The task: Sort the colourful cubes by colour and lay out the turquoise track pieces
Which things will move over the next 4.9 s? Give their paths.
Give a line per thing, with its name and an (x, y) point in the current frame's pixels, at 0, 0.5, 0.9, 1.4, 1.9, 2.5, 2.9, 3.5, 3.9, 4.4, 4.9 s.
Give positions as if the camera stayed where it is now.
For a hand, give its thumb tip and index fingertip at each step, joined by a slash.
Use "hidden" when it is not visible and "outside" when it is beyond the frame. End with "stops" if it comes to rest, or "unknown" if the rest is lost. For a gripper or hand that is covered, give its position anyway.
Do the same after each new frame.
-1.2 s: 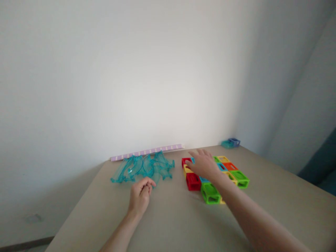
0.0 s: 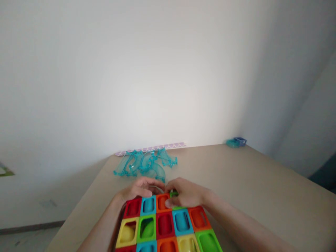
orange cube: (164, 202) (162, 198) (158, 182) (159, 195) (157, 192) (148, 174) (151, 180) (152, 176) (148, 178) (151, 180) (149, 182)
orange cube: (199, 218) (198, 218) (198, 218) (192, 216) (196, 216) (168, 179) (166, 184) (167, 181) (164, 176) (167, 184) (163, 184)
green cube: (208, 241) (201, 241) stops
left hand: (151, 195)/(164, 187) (162, 205)/(162, 198) (157, 190)/(155, 185) (160, 199)/(157, 196) (158, 193)/(157, 193) (148, 174)/(149, 171) (154, 184)/(153, 177) (156, 187)/(157, 167) (156, 189)/(155, 178) (157, 193)/(160, 181) (156, 192)/(157, 185)
right hand: (169, 207)/(167, 202) (167, 205)/(164, 197) (188, 198)/(206, 204) (193, 216)/(199, 222) (210, 216)/(202, 218) (176, 184)/(174, 183) (174, 184)/(170, 182) (176, 182)/(169, 177) (173, 186)/(167, 178) (177, 182)/(174, 187) (173, 186)/(167, 176)

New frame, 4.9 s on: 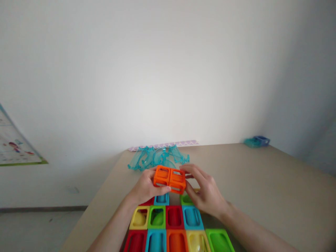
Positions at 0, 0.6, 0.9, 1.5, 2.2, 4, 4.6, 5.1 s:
orange cube: (163, 177) (146, 168) (139, 170) (150, 173) (152, 174) (148, 188) (149, 189) (148, 178)
orange cube: (177, 181) (161, 163) (139, 170) (162, 173) (164, 175) (146, 213) (147, 213) (156, 189)
orange cube: (177, 241) (177, 241) (177, 241) (177, 241) (177, 241) (177, 242) (176, 230) (185, 200)
left hand: (170, 188)/(171, 182) (151, 169)/(155, 165) (141, 164)/(148, 168) (149, 169)/(156, 173) (150, 171)/(157, 175) (137, 197)/(144, 198) (139, 197)/(146, 200) (141, 182)/(154, 178)
right hand: (187, 183)/(181, 172) (182, 186)/(178, 169) (180, 190)/(176, 181) (181, 186)/(178, 186) outside outside/(166, 242) outside/(191, 246) (193, 222)/(198, 213)

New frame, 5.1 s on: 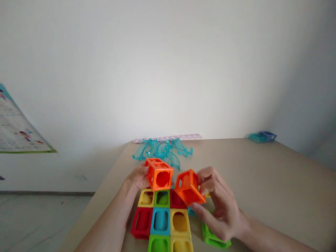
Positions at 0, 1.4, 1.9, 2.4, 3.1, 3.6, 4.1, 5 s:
orange cube: (154, 167) (162, 166) (162, 167) (165, 164) (166, 166) (168, 163) (213, 158) (230, 162)
orange cube: (161, 177) (176, 168) (176, 170) (179, 168) (179, 171) (181, 169) (224, 158) (247, 161)
orange cube: (190, 188) (192, 170) (192, 174) (195, 173) (194, 178) (197, 174) (238, 158) (264, 164)
left hand: (148, 171)/(159, 167) (160, 173)/(165, 165) (163, 175)/(167, 168) (168, 173)/(176, 165) (171, 173)/(176, 165) (168, 169)/(174, 162) (140, 154)/(138, 162) (146, 158)/(141, 167)
right hand: (197, 208)/(203, 199) (196, 179)/(194, 158) (200, 170)/(191, 168) (192, 181)/(190, 163) (189, 184)/(188, 170) (190, 180)/(191, 164) (231, 160)/(233, 152) (229, 161)/(225, 153)

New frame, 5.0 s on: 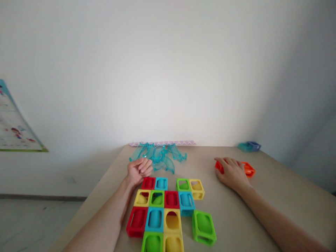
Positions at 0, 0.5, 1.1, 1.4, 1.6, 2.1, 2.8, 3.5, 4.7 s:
red cube: (149, 183) (149, 183) (149, 183) (149, 183) (149, 182) (155, 177) (145, 160) (150, 170) (153, 165)
blue cube: (161, 184) (161, 184) (161, 184) (161, 184) (160, 182) (164, 180) (154, 185) stops
red cube: (172, 200) (172, 200) (172, 200) (172, 200) (172, 200) (172, 200) (172, 200) (169, 198) (164, 161)
left hand: (143, 160)/(137, 169) (150, 164)/(149, 171) (159, 177)/(168, 170) (159, 165)/(168, 166) (158, 163)/(169, 165) (158, 175)/(167, 162) (143, 158)/(152, 149) (147, 165)/(159, 160) (157, 165)/(161, 161)
right hand: (219, 167)/(216, 159) (205, 169)/(200, 167) (180, 186)/(173, 177) (157, 185)/(156, 178) (154, 188)/(153, 180) (162, 178)/(160, 174) (162, 183)/(153, 180) (169, 210)/(173, 198) (164, 166)/(164, 163)

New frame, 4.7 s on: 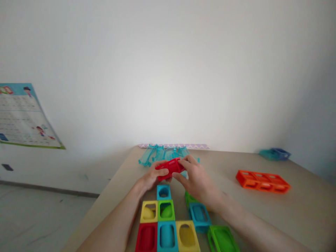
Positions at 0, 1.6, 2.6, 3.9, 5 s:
red cube: (164, 170) (164, 168) (163, 169) (281, 215) (281, 215)
red cube: (176, 167) (176, 164) (175, 165) (307, 220) (307, 220)
red cube: (146, 237) (173, 179) (187, 161) outside outside
left hand: (168, 171)/(173, 167) (167, 169)/(171, 166) (169, 172)/(169, 159) (160, 162)/(170, 158) (162, 165)/(173, 162)
right hand: (176, 173)/(176, 170) (181, 169)/(185, 183) (179, 170)/(182, 156) (295, 198)/(300, 202) (267, 191)/(259, 177)

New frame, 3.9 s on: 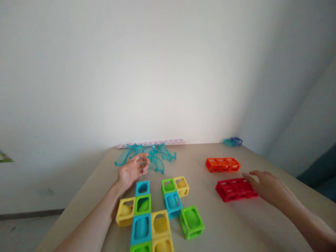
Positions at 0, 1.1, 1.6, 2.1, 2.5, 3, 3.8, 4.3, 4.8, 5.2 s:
blue cube: (142, 188) (142, 188) (142, 188) (142, 188) (142, 188) (144, 187) (146, 184) (142, 177) (139, 175) (136, 172)
yellow cube: (125, 211) (125, 211) (125, 211) (125, 211) (125, 211) (125, 211) (130, 205) (129, 198) stops
green cube: (143, 204) (143, 204) (143, 204) (143, 204) (143, 204) (143, 204) (146, 201) (144, 192) (145, 188) (140, 188)
left hand: (136, 160)/(147, 155) (137, 162)/(149, 158) (138, 162)/(149, 158) (137, 163)/(149, 159) (143, 178)/(154, 168) (149, 162)/(158, 166) (147, 166)/(153, 178) (132, 154)/(148, 173) (128, 153)/(143, 170) (124, 151)/(140, 164)
right hand: (242, 172)/(246, 175) (225, 171)/(221, 161) (224, 169)/(218, 162) (225, 171)/(220, 162) (172, 182)/(168, 183) (148, 182)/(151, 184) (148, 179)/(148, 173) outside/(138, 234) (138, 221)/(142, 216) (141, 205)/(144, 199)

